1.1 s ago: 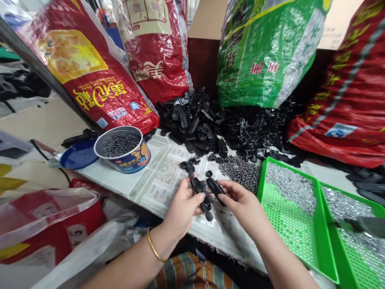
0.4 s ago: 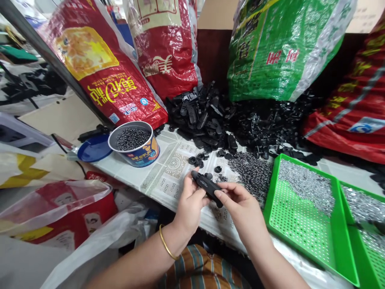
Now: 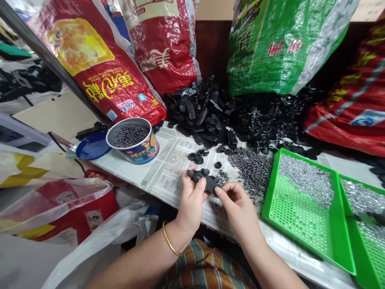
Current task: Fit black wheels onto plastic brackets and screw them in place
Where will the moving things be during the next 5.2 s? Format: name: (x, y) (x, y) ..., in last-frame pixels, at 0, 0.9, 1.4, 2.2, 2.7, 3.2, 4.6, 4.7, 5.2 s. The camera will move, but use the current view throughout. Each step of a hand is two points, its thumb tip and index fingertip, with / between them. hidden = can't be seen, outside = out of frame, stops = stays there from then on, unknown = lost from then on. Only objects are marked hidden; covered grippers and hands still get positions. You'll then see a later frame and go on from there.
black plastic bracket with wheels: (204, 180) (210, 177) (214, 181) (220, 192) (225, 192) (229, 194) (261, 218) (258, 216) (256, 215)
black plastic bracket cover: (206, 182) (211, 181) (217, 184) (220, 195) (225, 196) (229, 197) (264, 215) (261, 213) (258, 212)
gray electric screwdriver: (379, 218) (379, 218) (379, 218) (379, 218) (379, 218) (379, 218) hidden hidden outside
left hand: (202, 179)/(195, 168) (204, 178)/(203, 169) (209, 175)/(207, 169) (211, 197)/(212, 191) (214, 195)/(214, 196) (217, 198)/(214, 188) (271, 211)/(262, 210) (268, 210)/(259, 211) (265, 209)/(254, 208)
right hand: (216, 186)/(222, 190) (221, 180)/(217, 182) (220, 194)/(222, 186) (231, 200)/(233, 193) (235, 201)/(236, 196) (240, 203)/(242, 200) outside outside outside

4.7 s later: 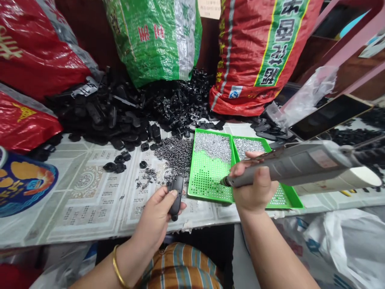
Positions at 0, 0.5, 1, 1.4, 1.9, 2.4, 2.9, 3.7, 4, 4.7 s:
black plastic bracket with wheels: (174, 199) (174, 198) (175, 197) (174, 196) (173, 195) (169, 195) (172, 194) (172, 195) (211, 207) (178, 195)
black plastic bracket cover: (177, 195) (176, 194) (177, 192) (176, 192) (175, 191) (171, 191) (174, 191) (175, 194) (210, 210) (181, 194)
gray electric screwdriver: (289, 164) (269, 160) (273, 165) (202, 177) (185, 174) (233, 173) hidden (221, 171) hidden (271, 169)
left hand: (179, 190)/(178, 193) (178, 190)/(175, 192) (179, 189)/(175, 195) (178, 189)/(173, 196) (176, 188)/(173, 195) (172, 187)/(173, 190) (176, 188)/(171, 194) (176, 195)/(174, 196) (204, 215)/(215, 211) (184, 189)/(182, 192)
right hand: (260, 167)/(249, 156) (251, 162)/(242, 155) (269, 163)/(249, 154) (241, 165)/(217, 158) (222, 167)/(206, 159) (265, 165)/(234, 153) (227, 170)/(205, 157) (265, 158)/(234, 146) (335, 155)/(262, 143) (255, 167)/(241, 157)

